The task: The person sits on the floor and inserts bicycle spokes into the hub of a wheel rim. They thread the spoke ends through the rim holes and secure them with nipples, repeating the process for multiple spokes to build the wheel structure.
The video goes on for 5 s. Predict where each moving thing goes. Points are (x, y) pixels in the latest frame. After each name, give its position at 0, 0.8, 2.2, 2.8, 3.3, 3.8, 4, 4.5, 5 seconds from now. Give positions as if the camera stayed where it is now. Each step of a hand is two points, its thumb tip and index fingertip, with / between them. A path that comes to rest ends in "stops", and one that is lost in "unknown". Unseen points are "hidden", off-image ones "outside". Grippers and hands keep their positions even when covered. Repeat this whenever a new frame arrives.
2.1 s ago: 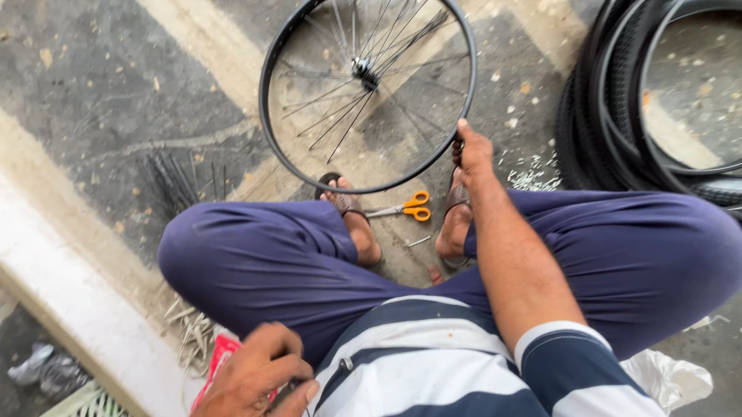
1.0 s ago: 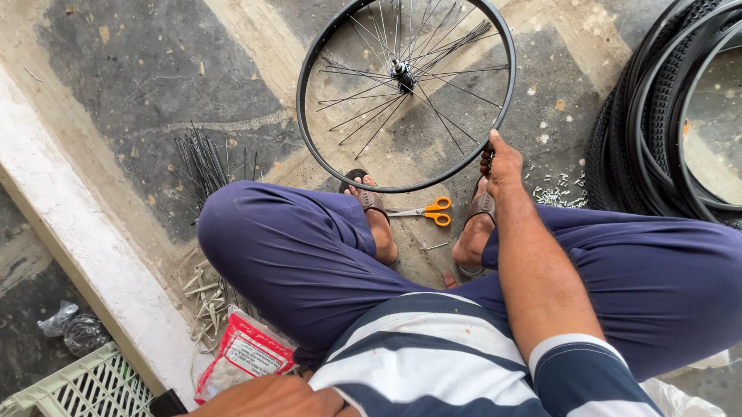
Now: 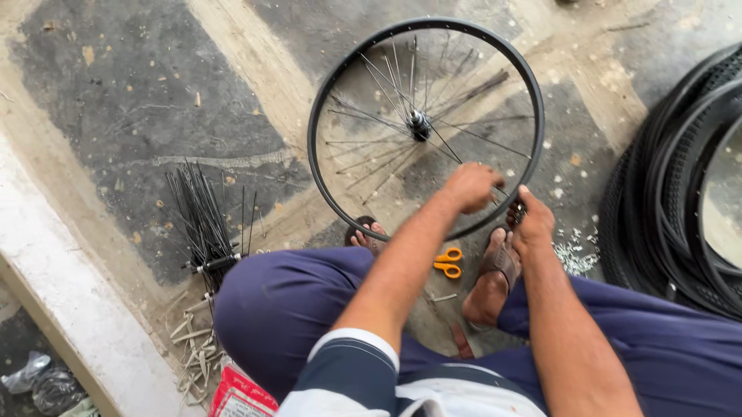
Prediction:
handful of silver spoke nipples: (518, 212) (523, 215) (532, 206) (556, 202) (547, 231) (544, 231) hidden hidden hidden
left hand: (498, 201)/(504, 186) (509, 195)/(512, 195) (493, 187)/(496, 191) (522, 187)/(523, 189) (516, 189)/(510, 187) (519, 190)/(513, 190) (518, 191)/(512, 191) (515, 191)/(510, 191) (525, 192)/(510, 183)
right hand: (523, 185)/(518, 194) (531, 190)/(525, 196) (535, 176)/(538, 188) (561, 184)/(558, 177) (548, 206)/(549, 207) (541, 211)/(539, 207) (535, 208)/(537, 203) (523, 209)/(526, 202) (524, 209)/(524, 205)

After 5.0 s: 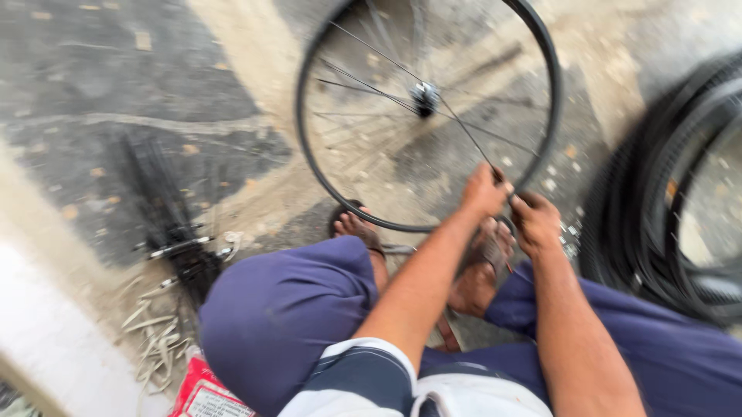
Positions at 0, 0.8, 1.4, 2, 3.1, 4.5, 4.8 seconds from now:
left hand: (517, 181)/(501, 169) (515, 180)/(493, 165) (511, 181)/(484, 173) (499, 188)/(500, 190) (514, 187)/(510, 186) (516, 181)/(518, 180) (466, 153)/(462, 140)
right hand: (513, 197)/(512, 192) (509, 192)/(508, 186) (526, 181)/(516, 183) (521, 182)/(515, 186) (529, 181)/(524, 185) (530, 181)/(516, 185) (523, 179)/(505, 190)

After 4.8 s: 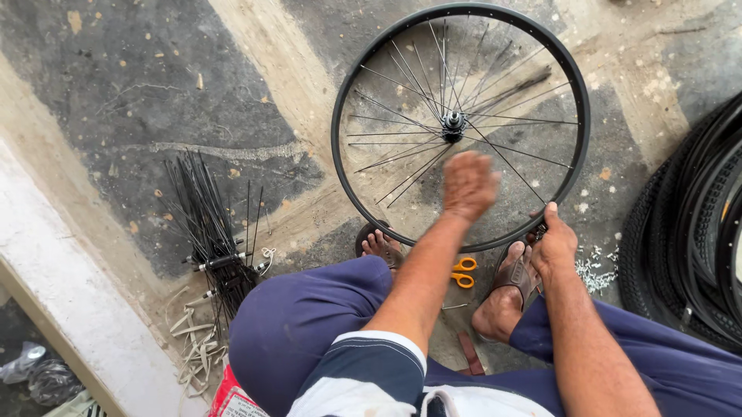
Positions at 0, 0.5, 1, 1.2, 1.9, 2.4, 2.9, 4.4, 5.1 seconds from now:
black bicycle wheel with hub and spokes: (453, 127) (447, 122) (451, 124) (445, 121) (417, 141) (423, 148) (414, 149) (424, 139) (425, 141)
left hand: (493, 176)/(489, 162) (450, 173)/(442, 165) (437, 132)/(429, 126) (423, 145)/(426, 144) (427, 159)/(421, 163) (400, 141)/(400, 141) (382, 145)/(378, 142) (524, 192)/(526, 200) (528, 189)/(532, 195)
right hand: (554, 201)/(536, 212) (558, 191)/(541, 208) (543, 201)/(526, 216) (530, 198)/(507, 217) (515, 197)/(502, 214) (525, 203)/(511, 219) (515, 200)/(508, 216) (565, 209)/(563, 210) (567, 206)/(560, 211)

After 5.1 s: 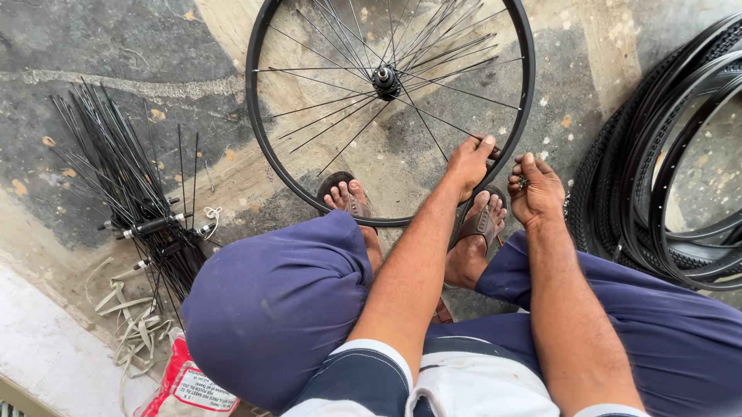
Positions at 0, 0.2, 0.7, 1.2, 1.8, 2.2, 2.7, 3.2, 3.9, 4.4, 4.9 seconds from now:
left hand: (493, 137)/(495, 143) (493, 138)/(496, 143) (491, 138)/(493, 145) (492, 139)/(494, 146) (490, 139)/(491, 146) (489, 141)/(490, 151) (489, 141)/(489, 153) (489, 141)/(486, 153) (486, 140)/(487, 152) (495, 150)/(482, 144) (509, 160)/(501, 152)
right hand: (529, 154)/(522, 159) (527, 155)/(521, 157) (517, 161)/(521, 163) (523, 157)/(519, 160) (522, 159)/(520, 159) (514, 157)/(516, 158) (509, 158)/(509, 152) (499, 161)/(503, 153) (496, 158)/(498, 151) (495, 152)/(488, 147) (511, 152)/(506, 145)

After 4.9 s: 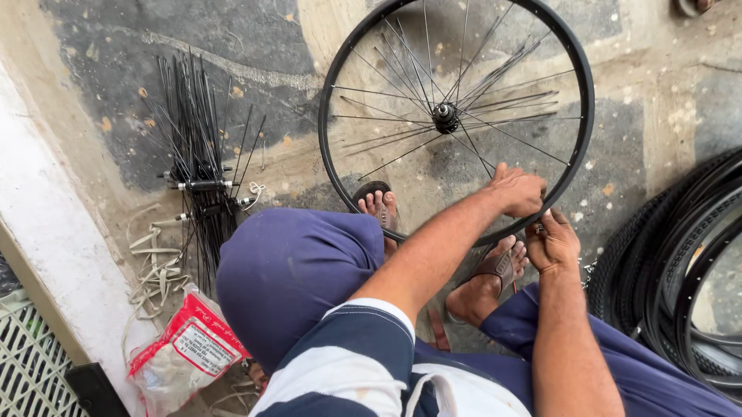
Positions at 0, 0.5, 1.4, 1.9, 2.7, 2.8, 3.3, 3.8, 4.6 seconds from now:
left hand: (543, 213)/(536, 204) (543, 211)/(534, 203) (527, 207)/(523, 200) (523, 207)/(519, 202) (535, 198)/(530, 197) (535, 198)/(527, 196) (505, 182)/(494, 182) (519, 202)/(518, 200) (530, 202)/(526, 200)
right hand: (546, 206)/(543, 198) (545, 205)/(545, 197) (537, 221)/(537, 207) (537, 215)/(531, 207) (525, 219)/(520, 212) (523, 221)/(519, 213) (523, 212)/(521, 204) (542, 221)/(542, 218) (535, 221)/(539, 215)

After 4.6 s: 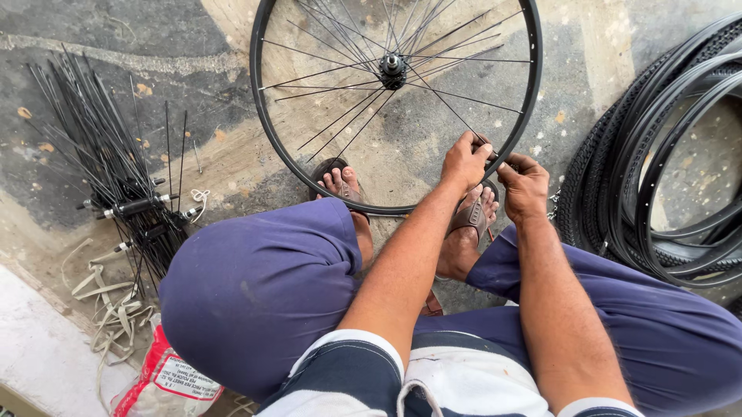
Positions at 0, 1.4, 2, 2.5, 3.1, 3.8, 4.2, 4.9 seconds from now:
black bicycle wheel with hub and spokes: (393, 72) (382, 70) (388, 71) (388, 72) (389, 71) (387, 75) (386, 82) (384, 95)
left hand: (489, 146)/(485, 145) (483, 129)/(468, 132) (489, 148)/(484, 144) (491, 147)/(490, 142) (499, 141)/(492, 135) (505, 99)/(495, 103) outside outside
right hand: (497, 164)/(500, 156) (504, 147)/(490, 154) (497, 152)/(495, 150) (500, 150)/(497, 146) (506, 143)/(505, 140) (503, 142)/(495, 143) (505, 150)/(492, 155) (506, 160)/(492, 165)

